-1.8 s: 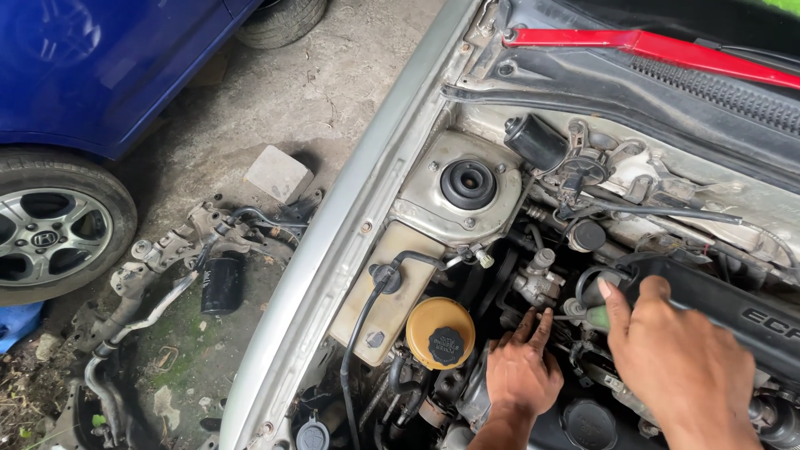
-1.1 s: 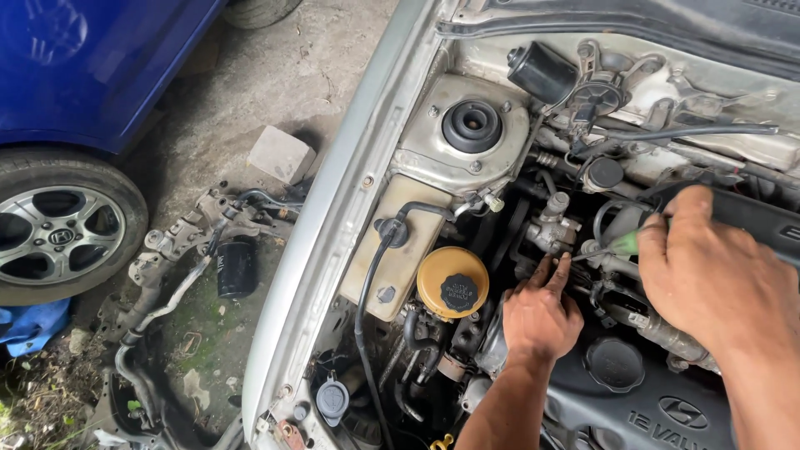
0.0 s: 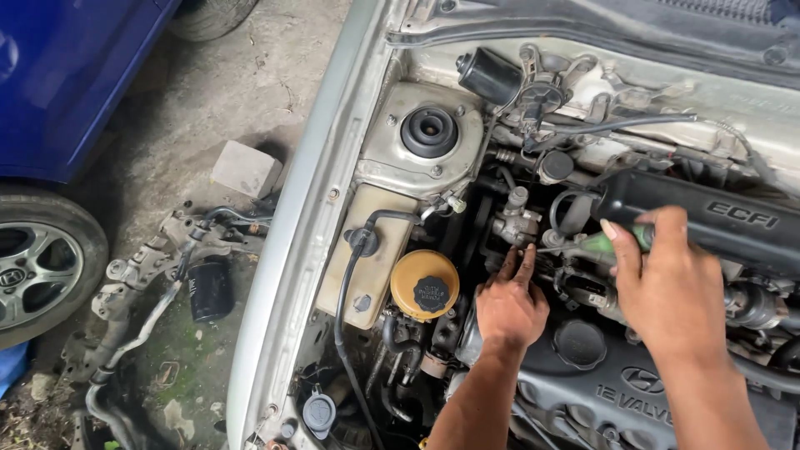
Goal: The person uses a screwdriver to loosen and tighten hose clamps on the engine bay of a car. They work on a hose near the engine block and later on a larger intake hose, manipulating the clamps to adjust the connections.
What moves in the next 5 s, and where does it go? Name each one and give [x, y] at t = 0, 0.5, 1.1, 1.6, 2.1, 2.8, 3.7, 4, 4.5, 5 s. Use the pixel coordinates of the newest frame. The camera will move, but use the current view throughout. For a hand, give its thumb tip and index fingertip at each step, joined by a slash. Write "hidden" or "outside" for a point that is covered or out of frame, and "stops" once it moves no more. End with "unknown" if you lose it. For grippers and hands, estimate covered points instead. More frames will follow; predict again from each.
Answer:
green-handled screwdriver: [596, 243] [711, 279] [674, 254] [670, 247] [659, 227] [667, 226] [653, 226] [642, 224] stops
left hand: [537, 298]/[531, 244] [556, 285]/[543, 255] [655, 304]/[616, 265] [653, 294]/[624, 242] stops
right hand: [608, 231]/[643, 224] [745, 275]/outside [674, 257]/[715, 244] [663, 250]/[703, 235] [673, 219]/[699, 193] [681, 188]/[733, 242] [666, 184]/[714, 205] [653, 189]/[702, 167] [653, 178]/[698, 193] [666, 184]/[702, 160]

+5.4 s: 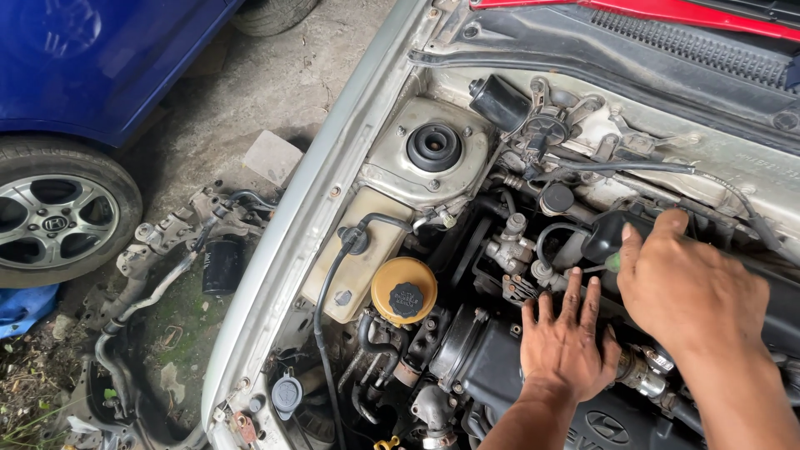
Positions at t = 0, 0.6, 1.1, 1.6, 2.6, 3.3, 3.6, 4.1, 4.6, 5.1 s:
green-handled screwdriver: [611, 262] [599, 264] [594, 262] [619, 260] [683, 337] outside [702, 445] [725, 446] [708, 427] [722, 434]
left hand: [614, 336]/[595, 276] [615, 336]/[588, 274] [615, 339]/[587, 275] [614, 334]/[587, 275] [629, 355]/[611, 298] [644, 410]/[651, 369] [643, 409]/[652, 369] [649, 410]/[658, 369] [645, 400]/[654, 362] [647, 402]/[653, 359]
right hand: [629, 224]/[677, 221] [611, 225]/[666, 237] [615, 229]/[664, 207] [639, 216]/[683, 244] [715, 331]/[722, 327] outside [743, 436]/outside outside/[735, 399] [731, 429]/[771, 412] outside/[762, 410]

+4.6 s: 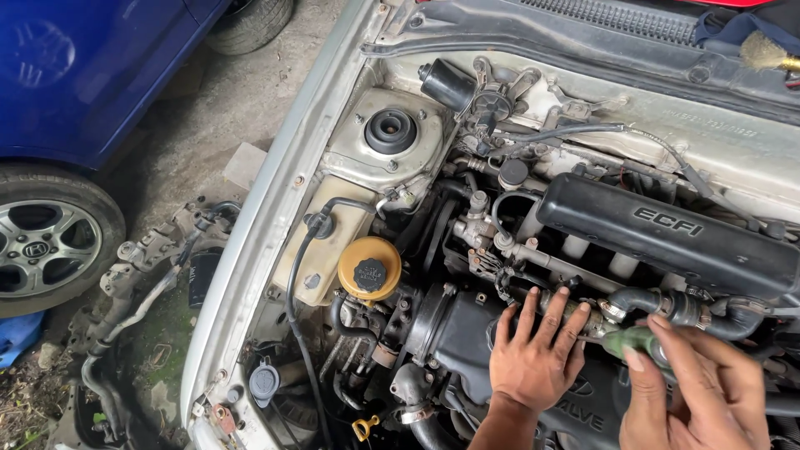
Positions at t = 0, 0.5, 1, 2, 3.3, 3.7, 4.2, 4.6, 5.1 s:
green-handled screwdriver: [615, 341] [616, 339] [621, 365] [630, 372] [638, 362] [635, 362] [639, 364] [635, 365] [641, 361]
right hand: [634, 340]/[663, 318] [653, 345]/[647, 312] [631, 365]/[646, 345] [658, 383]/[659, 339] [645, 355]/[680, 326] [659, 352]/[680, 320] [672, 375]/[671, 314] [656, 370]/[665, 327] [646, 355]/[686, 318]

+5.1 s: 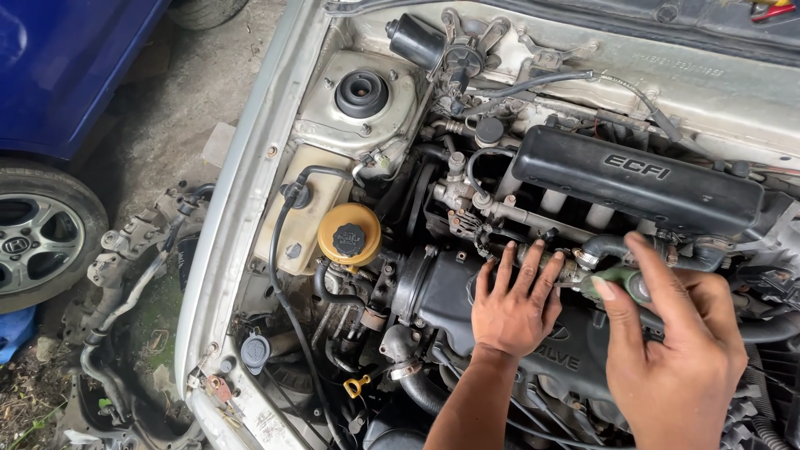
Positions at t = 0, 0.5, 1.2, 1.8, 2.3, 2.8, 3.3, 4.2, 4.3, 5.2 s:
green-handled screwdriver: [598, 284] [599, 297] [668, 358] [651, 319] [631, 316] [646, 287] [647, 290] [648, 295] [658, 295] [674, 283]
left hand: [560, 290]/[560, 253] [560, 293]/[561, 252] [592, 298]/[557, 249] [598, 256]/[585, 222] [596, 259]/[586, 238] [590, 259]/[581, 249] [591, 260]/[585, 243] [592, 261]/[587, 244] [595, 259]/[586, 249] [594, 258]/[586, 252]
right hand: [602, 278]/[638, 239] [617, 301]/[663, 266] [692, 380]/[748, 382] [667, 335]/[696, 327] [623, 335]/[655, 323] [676, 311]/[694, 265] [692, 301]/[675, 292] [661, 316]/[675, 288] [661, 303]/[705, 290] [696, 295]/[714, 256]

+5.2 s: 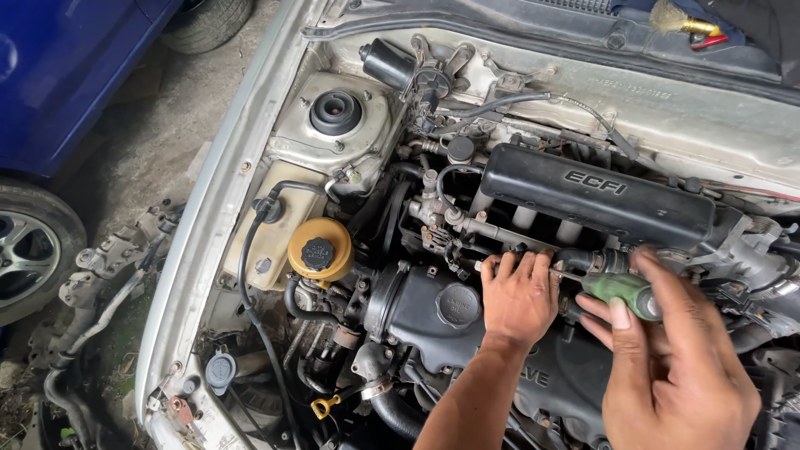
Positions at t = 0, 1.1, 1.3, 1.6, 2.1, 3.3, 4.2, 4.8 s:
green-handled screwdriver: [604, 288] [586, 294] [583, 297] [590, 292] [600, 297] [591, 279] [711, 430] [798, 413]
left hand: [553, 271]/[545, 265] [553, 272]/[545, 267] [552, 272]/[544, 266] [555, 270]/[543, 269] [552, 267]/[544, 269] [554, 266]/[545, 269] [564, 284]/[558, 255] [680, 296]/[678, 249]
right hand: [624, 298]/[638, 260] [596, 299]/[601, 274] [593, 316]/[598, 268] [599, 303]/[601, 270] [601, 304]/[603, 288] [594, 288]/[618, 267] outside outside

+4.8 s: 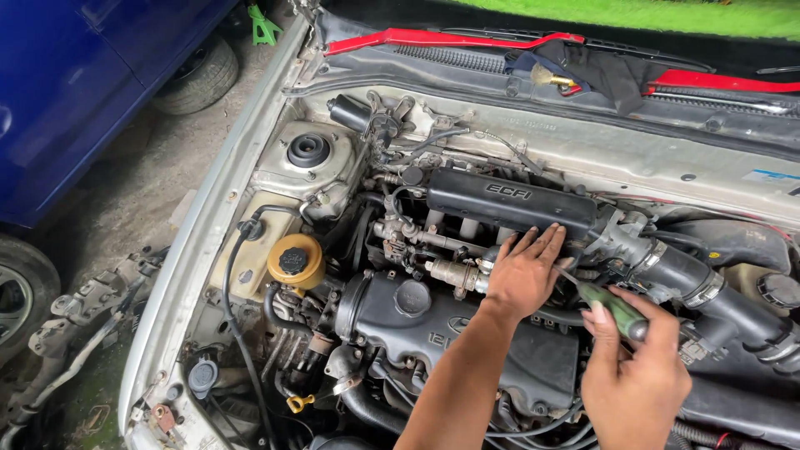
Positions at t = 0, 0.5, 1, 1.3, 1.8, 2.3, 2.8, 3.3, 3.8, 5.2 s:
green-handled screwdriver: [595, 296] [580, 305] [556, 327] [542, 325] [527, 325] [530, 332] [531, 335] [530, 330] [527, 337] [536, 334]
left hand: [566, 263]/[563, 229] [556, 260]/[550, 241] [544, 258]/[543, 246] stops
right hand: [605, 305]/[622, 293] [574, 308]/[610, 320] [554, 332]/[582, 342] [545, 328]/[574, 338] [530, 318]/[560, 328] [529, 317]/[557, 325] [528, 320]/[553, 326] [515, 321]/[538, 326] [528, 323]/[549, 330] [536, 329]/[554, 337]

